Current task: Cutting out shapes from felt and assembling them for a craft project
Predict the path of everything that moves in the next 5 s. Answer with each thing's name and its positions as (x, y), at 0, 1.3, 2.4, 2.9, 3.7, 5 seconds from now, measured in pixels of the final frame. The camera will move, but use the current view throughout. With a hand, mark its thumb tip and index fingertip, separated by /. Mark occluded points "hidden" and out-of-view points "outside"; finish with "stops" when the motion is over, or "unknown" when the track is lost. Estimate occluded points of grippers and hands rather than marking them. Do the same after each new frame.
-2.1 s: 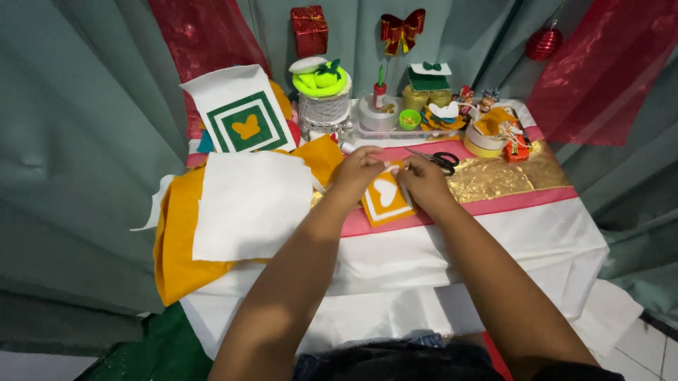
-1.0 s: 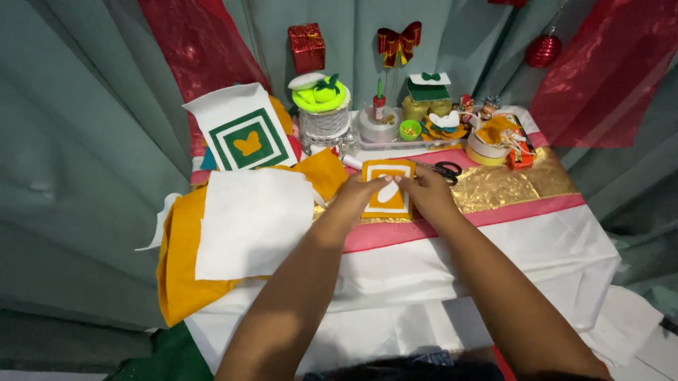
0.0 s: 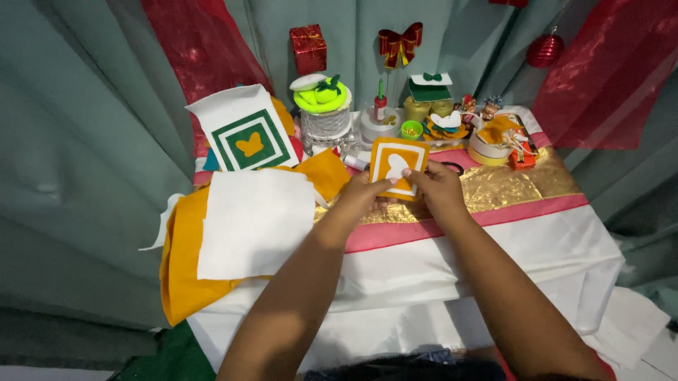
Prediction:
orange felt square with white heart and border: (397, 168) (387, 183) (390, 185) (383, 185) (378, 184) (385, 191)
left hand: (398, 181)/(392, 178) (372, 161)/(367, 156) (388, 180)/(386, 169) (377, 175)/(375, 172) (384, 178)/(377, 173) (365, 179)/(362, 173)
right hand: (401, 172)/(404, 166) (396, 190)/(397, 186) (396, 185)/(396, 187) (396, 195)/(398, 194) (416, 167)/(413, 167) (402, 180)/(407, 179)

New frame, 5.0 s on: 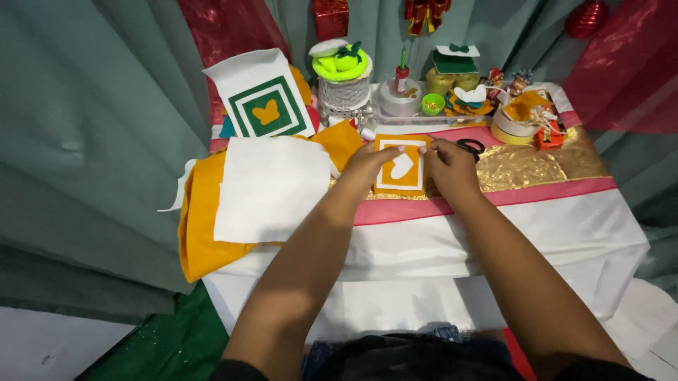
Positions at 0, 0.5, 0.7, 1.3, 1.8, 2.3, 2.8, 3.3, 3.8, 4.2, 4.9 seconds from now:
orange felt square with white heart and border: (402, 164) (399, 166) (399, 168) (402, 167) (397, 167) (395, 162) (400, 166) (398, 167) (407, 146) (400, 145) (386, 139)
left hand: (382, 151)/(378, 146) (384, 152)/(379, 150) (390, 152)/(384, 152) (398, 157)/(394, 152) (398, 154)/(390, 150) (398, 147)/(390, 144) (398, 151)/(389, 148) (389, 150)/(381, 146) (404, 148)/(401, 143) (404, 144)/(395, 135) (389, 129)/(373, 121)
right hand: (420, 153)/(425, 152) (415, 156)/(417, 157) (417, 161)/(418, 158) (425, 157)/(425, 155) (427, 149)/(424, 142) (456, 135)/(465, 109) (437, 146)/(430, 142) (415, 166)/(417, 165) (443, 139)/(443, 133) (457, 123)/(451, 117) (423, 144)/(422, 143)

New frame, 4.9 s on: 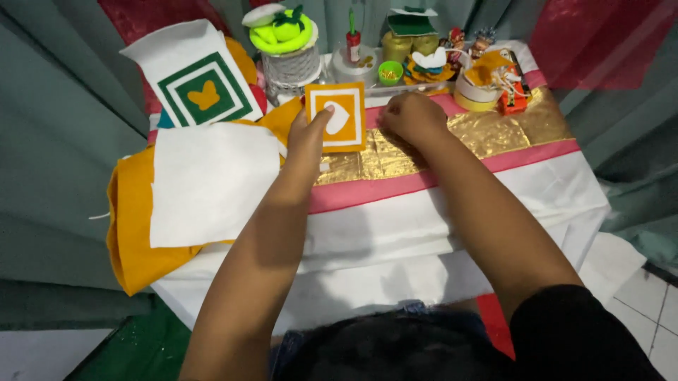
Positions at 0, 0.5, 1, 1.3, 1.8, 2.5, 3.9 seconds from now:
orange felt square with white heart and border: (336, 117) (331, 120) (346, 128) (363, 150) stops
sewing needle with white thread: hidden hidden (411, 100) (394, 96) (370, 121) (367, 121) (407, 112)
left hand: (340, 105)/(326, 96) (335, 104)/(319, 97) (342, 118)/(341, 110) (357, 132)/(346, 100) (361, 128)/(368, 126) (363, 136)/(368, 134) (383, 159)/(386, 159)
right hand: (386, 117)/(386, 116) (383, 118)/(385, 118) (411, 85)/(416, 82) (394, 90)/(401, 92) (371, 113)/(371, 112) (370, 103)/(371, 99) (421, 87)/(425, 75)

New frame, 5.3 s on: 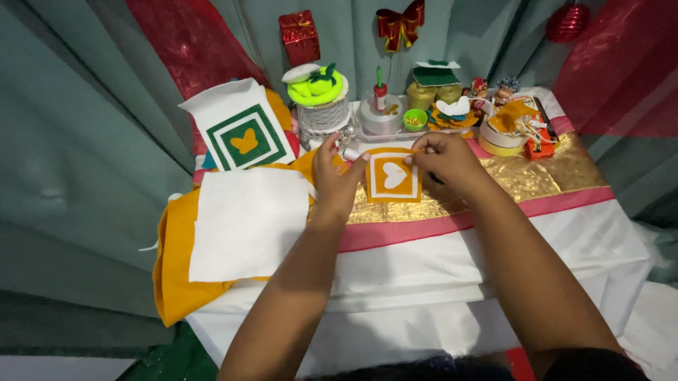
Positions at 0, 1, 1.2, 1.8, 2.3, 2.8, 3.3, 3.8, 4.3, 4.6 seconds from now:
orange felt square with white heart and border: (393, 176) (388, 182) (388, 184) (379, 186) (377, 183) (378, 190) (379, 189) (378, 188) (388, 167) (385, 177)
left hand: (367, 159)/(339, 138) (388, 178)/(384, 163) (392, 177)/(387, 165) (386, 169)/(379, 164) (379, 166)/(373, 160) (384, 171)/(379, 164) (386, 172)/(381, 166) (381, 173)/(376, 167) (398, 152)/(393, 145) (397, 164)/(390, 161)
right hand: (413, 162)/(410, 155) (407, 163)/(402, 155) (404, 167)/(399, 158) (403, 157)/(401, 138) (416, 143)/(408, 141) (404, 161)/(395, 153) (387, 171)/(388, 169) (399, 158)/(398, 160) (427, 129)/(421, 127) (412, 142)/(409, 134)

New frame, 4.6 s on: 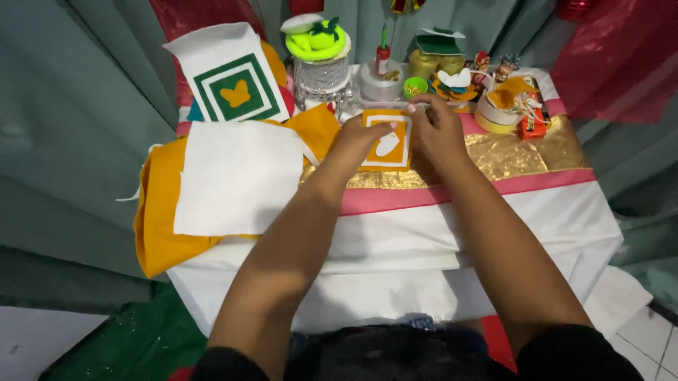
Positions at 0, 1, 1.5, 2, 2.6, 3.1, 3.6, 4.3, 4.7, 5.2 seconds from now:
orange felt square with white heart and border: (386, 140) (388, 138) (386, 151) (379, 165) (385, 166) (387, 163) (377, 155) (373, 155) (372, 156) (375, 164)
sewing needle with white thread: hidden hidden hidden hidden hidden (408, 126) (411, 118) (377, 143) (411, 116) (518, 90)
left hand: (398, 127)/(389, 125) (382, 116)/(385, 115) (391, 129)/(391, 118) (394, 142)/(395, 125) (394, 147)/(392, 143) (394, 139)/(395, 135) (385, 123)/(386, 131) (376, 124)/(380, 126) (374, 128)/(377, 128) (388, 134)/(387, 141)
right hand: (412, 108)/(410, 99) (408, 113)/(411, 118) (391, 122)/(392, 126) (399, 141)/(393, 136) (399, 126)/(398, 132) (410, 137)/(403, 133) (418, 115)/(409, 117) (383, 147)/(379, 139) (409, 124)/(406, 117) (529, 100)/(521, 89)

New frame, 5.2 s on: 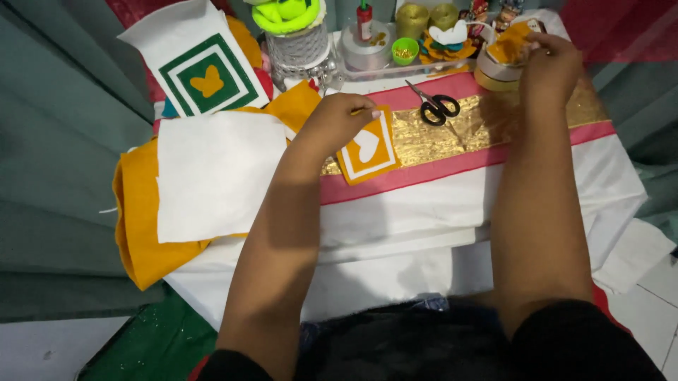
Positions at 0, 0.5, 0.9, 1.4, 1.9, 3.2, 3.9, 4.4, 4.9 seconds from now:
sewing needle with white thread: (522, 39) (531, 25) (423, 74) (403, 90) (394, 109) hidden hidden hidden hidden
right hand: (535, 50)/(526, 38) (543, 27)/(549, 24) (421, 70)/(430, 70) (410, 93)/(403, 86) (400, 117)/(394, 107) (402, 116)/(391, 117) (402, 123)/(393, 115) (400, 123)/(391, 114) (398, 128)/(389, 118)

